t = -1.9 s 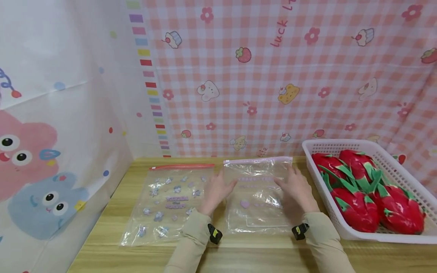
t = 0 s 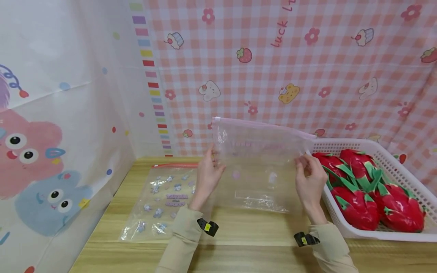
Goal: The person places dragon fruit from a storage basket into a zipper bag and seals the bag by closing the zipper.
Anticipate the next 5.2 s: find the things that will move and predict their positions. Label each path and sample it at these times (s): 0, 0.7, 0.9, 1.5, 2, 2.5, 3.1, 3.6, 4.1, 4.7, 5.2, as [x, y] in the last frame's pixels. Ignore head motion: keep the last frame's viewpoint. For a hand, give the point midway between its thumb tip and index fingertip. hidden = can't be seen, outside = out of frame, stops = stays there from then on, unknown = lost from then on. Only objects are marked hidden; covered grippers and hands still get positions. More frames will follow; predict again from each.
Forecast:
clear bag with pink zipper: [259, 167] [257, 170] [259, 173] [261, 185] [267, 189] [242, 155] [242, 178] [246, 180] [247, 180] [251, 181] [250, 182]
left hand: [218, 153] [243, 135] [245, 138] [248, 152] [251, 147] [260, 137] [249, 152] [231, 155] [239, 155] stops
right hand: [294, 156] [291, 164] [289, 168] [284, 152] [274, 145] [272, 143] [266, 151] [280, 161] [278, 158] [359, 157] [380, 189]

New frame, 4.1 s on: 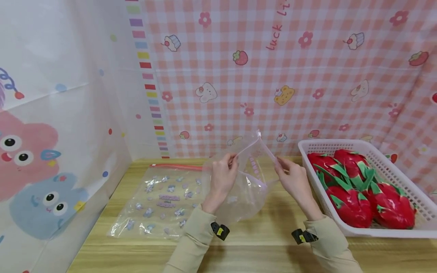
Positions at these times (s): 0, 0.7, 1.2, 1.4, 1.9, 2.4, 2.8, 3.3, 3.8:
red dragon fruit: [391, 208] [391, 208] [390, 206] [390, 206] [389, 206] [391, 203] [392, 200] [376, 173] [313, 174]
right hand: [274, 159] [352, 157] [373, 188] stops

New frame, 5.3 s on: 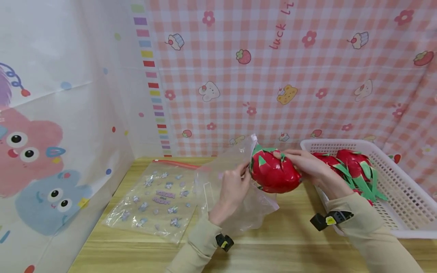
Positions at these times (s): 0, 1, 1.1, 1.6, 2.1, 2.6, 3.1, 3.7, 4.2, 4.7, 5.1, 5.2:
clear bag with pink zipper: [239, 193] [239, 198] [239, 197] [234, 182] [227, 180] [221, 182] [224, 185] [236, 189] [238, 182] [245, 179] stops
red dragon fruit: [276, 171] [274, 175] [273, 176] [262, 179] [257, 181] [254, 184] [254, 186] [239, 191] [236, 194] [240, 196] stops
left hand: [247, 164] [246, 173] [246, 170] [245, 160] [242, 161] [240, 166] [242, 175] [233, 163] [220, 156] stops
right hand: [273, 153] [271, 156] [268, 157] [251, 172] [245, 178] [243, 176] [246, 173] [260, 177] [262, 164] [269, 152] [270, 149] [271, 147]

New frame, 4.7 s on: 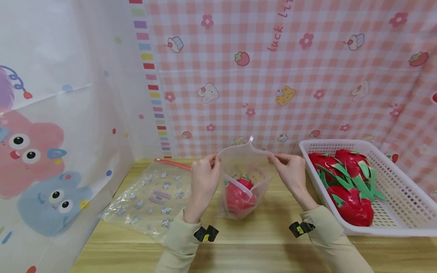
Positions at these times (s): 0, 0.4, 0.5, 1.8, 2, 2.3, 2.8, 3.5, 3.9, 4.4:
red dragon fruit: [352, 206] [352, 206] [352, 206] [352, 206] [352, 206] [351, 205] [349, 203] [350, 189] [343, 175] [331, 168]
right hand: [268, 152] [269, 149] [269, 148] [317, 155] [329, 170] [332, 189] [332, 190] [335, 178] [331, 169] [319, 163]

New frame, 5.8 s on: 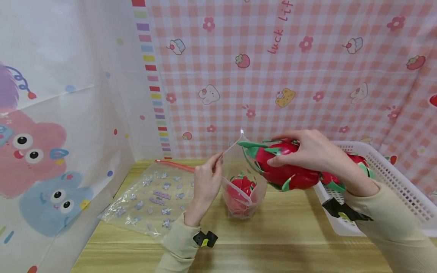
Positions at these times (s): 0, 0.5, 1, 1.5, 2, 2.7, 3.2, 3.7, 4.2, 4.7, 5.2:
clear bag with pink zipper: [242, 180] [243, 184] [243, 189] [244, 187] [245, 188] [242, 179] [242, 184] [242, 185] [244, 185] [248, 181] [246, 188]
red dragon fruit: [240, 195] [240, 195] [240, 195] [240, 195] [240, 195] [240, 201] [244, 210] [243, 210] [244, 209] [238, 200] [230, 201]
red dragon fruit: [287, 165] [260, 156] [249, 155] [249, 164] [247, 167] [237, 170] [240, 172] [240, 172] [241, 170] [259, 172] [255, 180]
left hand: [221, 155] [223, 154] [223, 155] [224, 155] [227, 159] [218, 158] [220, 155] [222, 158] [230, 169] [215, 170] [206, 159]
right hand: [266, 148] [248, 135] [244, 138] [244, 149] [241, 152] [268, 156] [260, 157] [240, 135] [243, 138] [273, 141] [283, 156]

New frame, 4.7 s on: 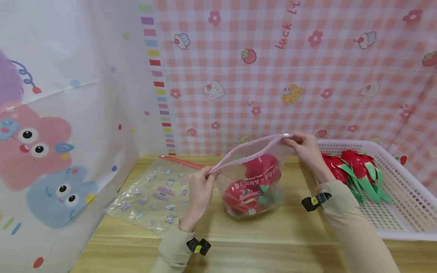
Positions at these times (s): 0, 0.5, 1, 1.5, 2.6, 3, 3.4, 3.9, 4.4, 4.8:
clear bag with pink zipper: [252, 179] [250, 186] [251, 186] [255, 190] [256, 188] [256, 188] [255, 188] [256, 185] [261, 184] [272, 182]
red dragon fruit: [242, 199] [233, 200] [233, 200] [230, 192] [240, 202] [236, 198] [235, 199] [244, 194] [243, 185] [260, 185]
red dragon fruit: [263, 171] [259, 179] [259, 180] [268, 191] [263, 181] [265, 181] [264, 180] [265, 175] [270, 176] [282, 172]
left hand: [218, 168] [210, 156] [209, 157] [272, 155] [249, 150] [225, 150] [213, 150] [226, 169] [239, 181] [253, 182]
right hand: [278, 139] [288, 155] [288, 158] [285, 156] [290, 156] [294, 157] [293, 158] [279, 176] [280, 178] [288, 176]

